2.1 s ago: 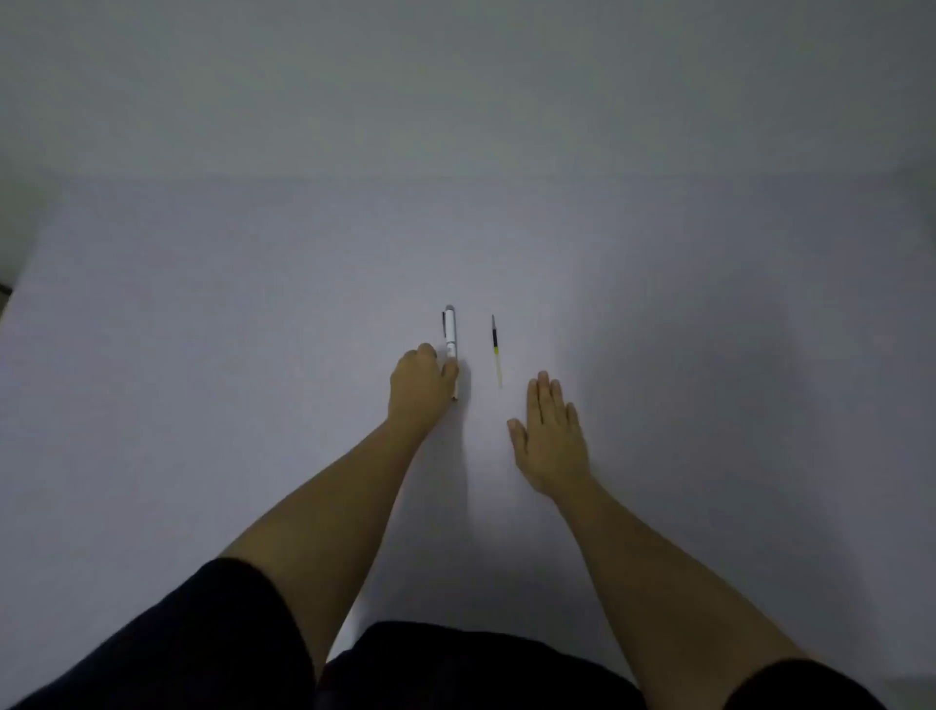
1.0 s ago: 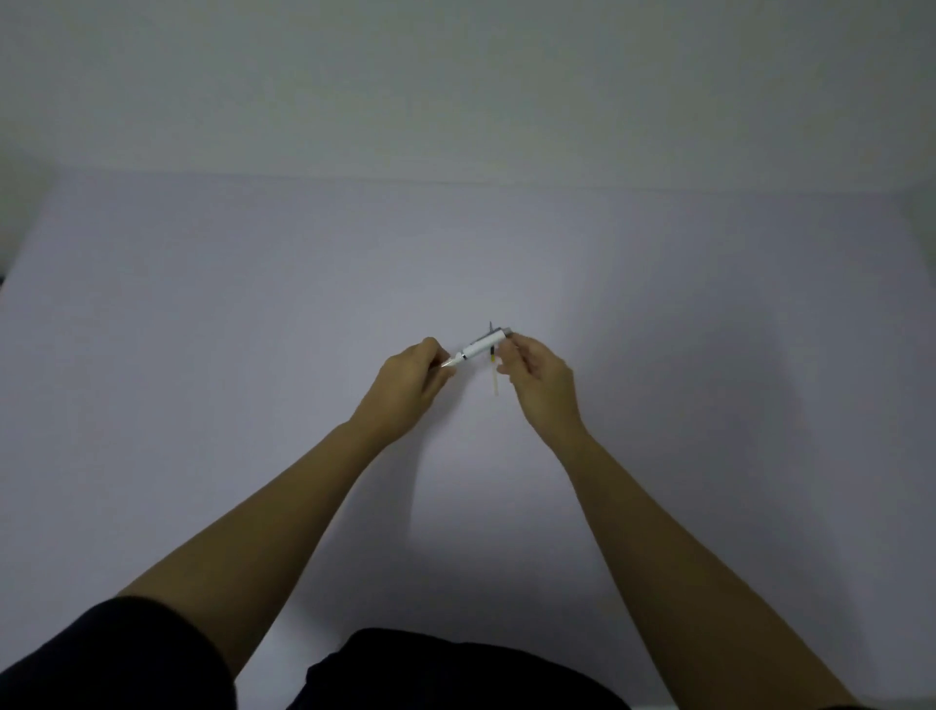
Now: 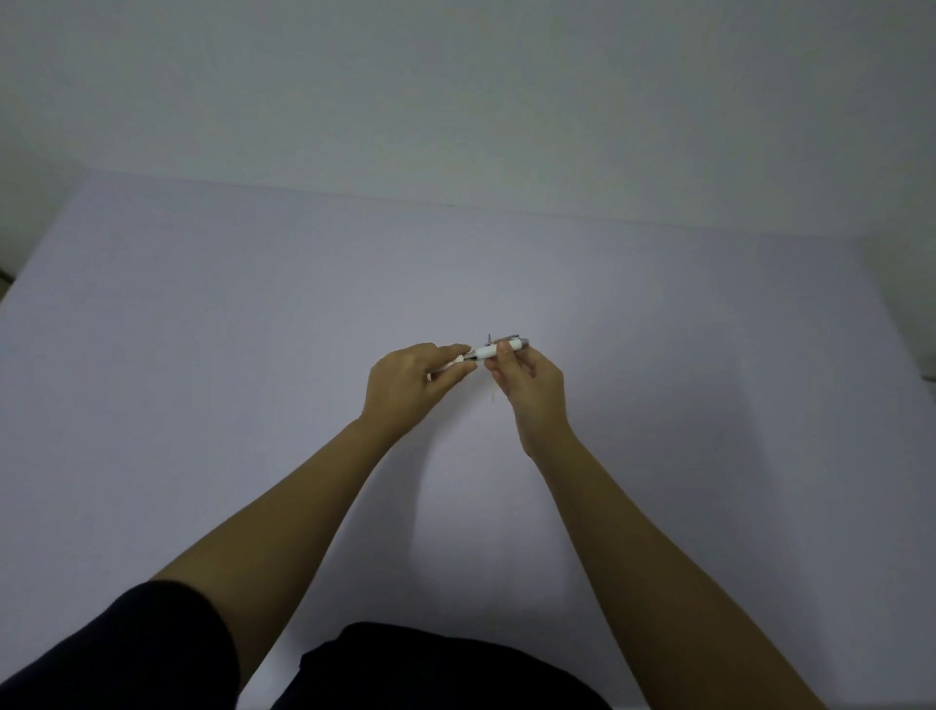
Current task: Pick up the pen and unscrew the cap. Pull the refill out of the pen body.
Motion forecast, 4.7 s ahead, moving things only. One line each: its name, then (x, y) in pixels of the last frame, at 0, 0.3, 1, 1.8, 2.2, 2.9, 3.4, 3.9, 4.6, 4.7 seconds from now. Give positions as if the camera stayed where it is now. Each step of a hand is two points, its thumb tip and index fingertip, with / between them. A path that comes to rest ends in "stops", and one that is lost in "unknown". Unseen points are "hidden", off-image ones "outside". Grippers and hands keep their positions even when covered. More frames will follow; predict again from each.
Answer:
white pen barrel: (449, 365) (436, 367) (444, 350) (452, 352) (453, 340) (451, 335) (456, 331) (454, 324) stops
white pen cap with clip: (500, 347) (524, 364) (516, 386) stops
silver pen tip section: hidden (462, 349) (472, 325) (489, 351) (490, 338) (496, 327) (494, 327) (504, 318) (499, 316) (508, 310)
left hand: (467, 362)/(466, 346) (439, 364)/(445, 354) (454, 343)/(461, 340) (457, 349)/(453, 362) (459, 339)/(461, 353) (457, 332)/(467, 341) (462, 327)/(471, 334) stops
right hand: (507, 343)/(492, 341) (521, 359)/(514, 364) (517, 378)/(531, 377) (493, 346)/(492, 358) (489, 337)/(486, 333) (490, 338)/(489, 321) (497, 321)/(491, 320) (499, 326)/(496, 312) (500, 311)/(504, 314) (499, 319)/(500, 303)

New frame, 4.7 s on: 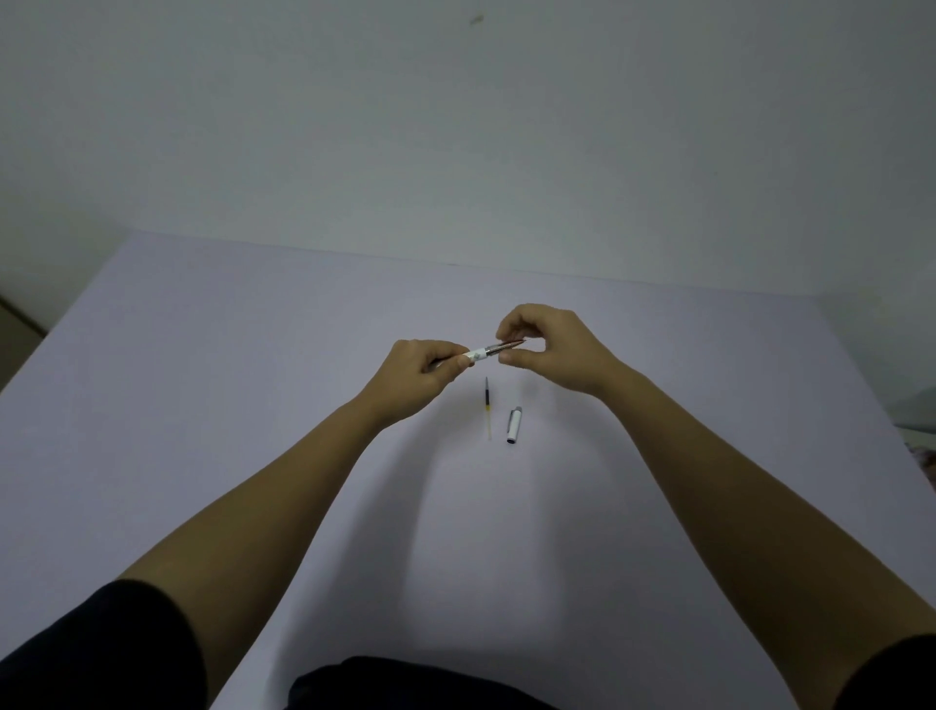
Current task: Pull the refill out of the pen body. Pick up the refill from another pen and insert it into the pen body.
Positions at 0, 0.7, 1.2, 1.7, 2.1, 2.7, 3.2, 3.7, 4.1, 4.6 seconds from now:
white pen barrel: (459, 359) (464, 359) (454, 355) (450, 358) (452, 349) (455, 359) (469, 357) (470, 391) (450, 358) (442, 348)
silver pen tip section: (505, 345) (500, 349) (512, 331) (530, 291) (535, 405) (534, 427) (549, 410) stops
white refill with black tip: hidden hidden (488, 341) (476, 335) (467, 324) (470, 337) (486, 335) (503, 343) (511, 402) (496, 411)
left hand: (464, 357)/(469, 371) (468, 357)/(476, 369) (462, 351)/(470, 358) (447, 355)/(465, 362) (447, 349)/(459, 348) (451, 359)/(460, 357) (466, 357)/(477, 355) (470, 396)/(474, 395) (452, 361)/(456, 361) (442, 352)/(445, 352)
right hand: (497, 355)/(498, 342) (501, 348)/(503, 348) (509, 331)/(509, 325) (538, 286)/(538, 279) (531, 408)/(542, 403) (534, 422)/(544, 423) (508, 334)/(501, 337) (523, 310)/(520, 312) (509, 368)/(512, 372) (496, 377)/(504, 384)

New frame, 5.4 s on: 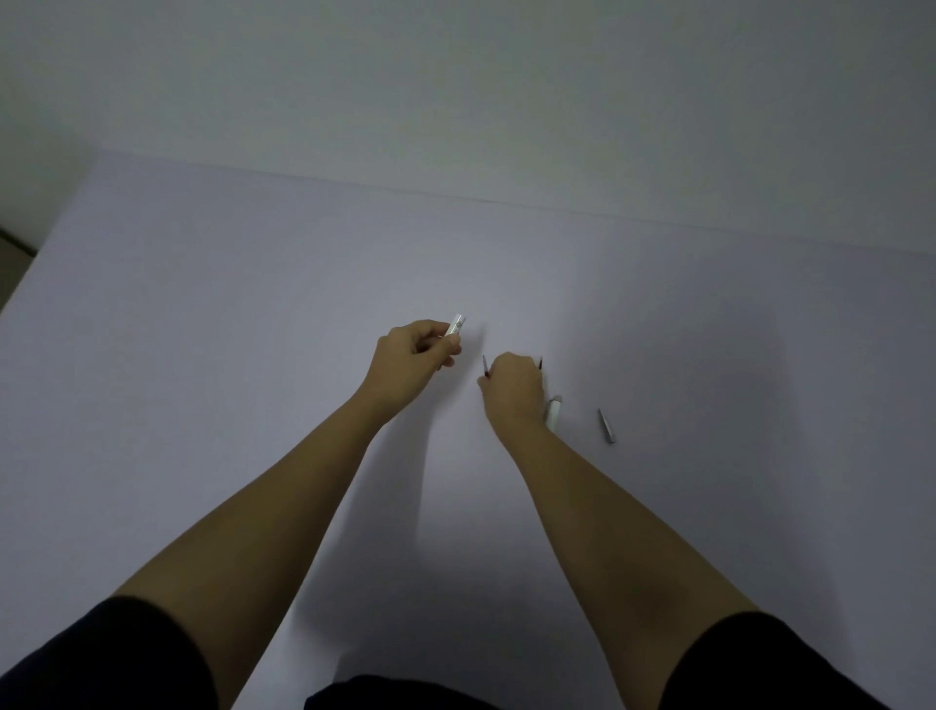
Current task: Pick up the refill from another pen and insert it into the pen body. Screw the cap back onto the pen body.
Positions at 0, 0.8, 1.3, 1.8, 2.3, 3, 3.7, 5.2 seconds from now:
white pen barrel: (452, 329) (441, 355) (479, 368) (494, 360) (494, 356) (492, 317) (475, 367) (475, 380)
silver pen tip section: (605, 426) (605, 426) hidden hidden hidden hidden (580, 344) (536, 387)
dark and yellow refill: (487, 375) (526, 325) (569, 341) (535, 356) (530, 347) (524, 303) (509, 358) hidden
left hand: (453, 334)/(457, 332) (440, 357)/(450, 352) (479, 371)/(494, 360) (495, 357)/(501, 360) (491, 357)/(503, 362) (481, 319)/(495, 320) (471, 366)/(477, 369) (477, 379)/(486, 378)
right hand: (492, 374)/(497, 381) (537, 318)/(533, 313) (592, 328)/(587, 320) (546, 346)/(542, 342) (552, 353)/(549, 343) (635, 426)/(618, 428) (595, 330)/(594, 326) (530, 373)/(532, 350)

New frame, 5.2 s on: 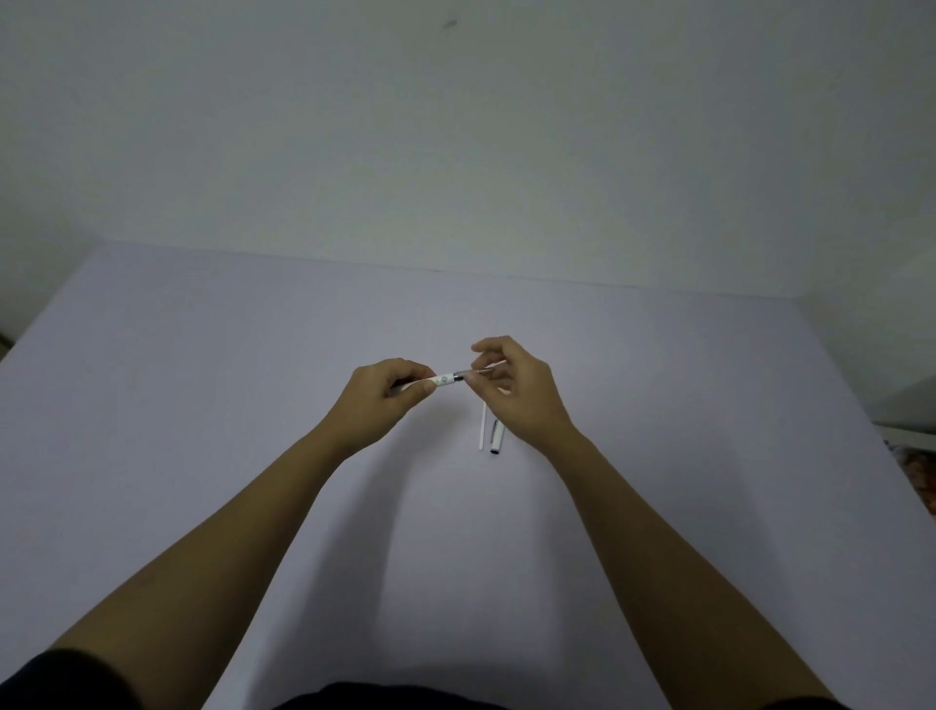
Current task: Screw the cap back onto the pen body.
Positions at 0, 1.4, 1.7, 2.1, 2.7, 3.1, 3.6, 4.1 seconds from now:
white pen barrel: (429, 382) (442, 384) (442, 382) (447, 383) (449, 383) (445, 380) (444, 377) (423, 363)
silver pen tip section: (471, 373) (481, 379) (489, 374) (485, 380) (486, 378) (484, 375) (488, 370) (471, 352)
left hand: (430, 380)/(437, 381) (444, 381)/(451, 386) (445, 380)/(453, 383) (446, 380)/(455, 384) (449, 380)/(458, 381) (447, 377)/(456, 378) (444, 376)/(454, 377) (422, 362)/(434, 361)
right hand: (469, 372)/(470, 357) (486, 372)/(483, 382) (481, 382)/(481, 357) (481, 368)/(480, 373) (481, 376)/(481, 363) (487, 372)/(483, 378) (486, 370)/(480, 366) (520, 384)/(516, 382)

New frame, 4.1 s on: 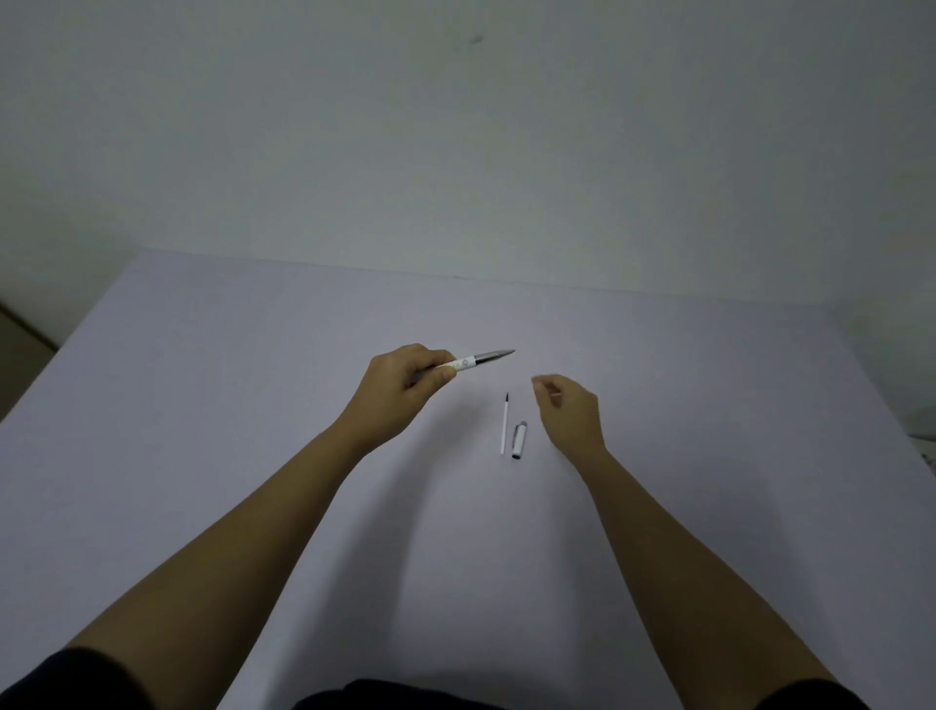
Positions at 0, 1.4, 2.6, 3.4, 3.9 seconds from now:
white pen barrel: (446, 366) (450, 374) (456, 410) (463, 425) (461, 424)
white pen cap with clip: (519, 439) (536, 349) (493, 387) (466, 400) (462, 397)
left hand: (445, 365)/(457, 364) (450, 371)/(458, 372) (461, 410)/(457, 416) (463, 428)/(457, 441) (469, 422)/(452, 426)
right hand: (538, 389)/(535, 387) (524, 354)/(525, 349) (507, 365)/(498, 368) (517, 463)/(535, 435) (518, 455)/(535, 429)

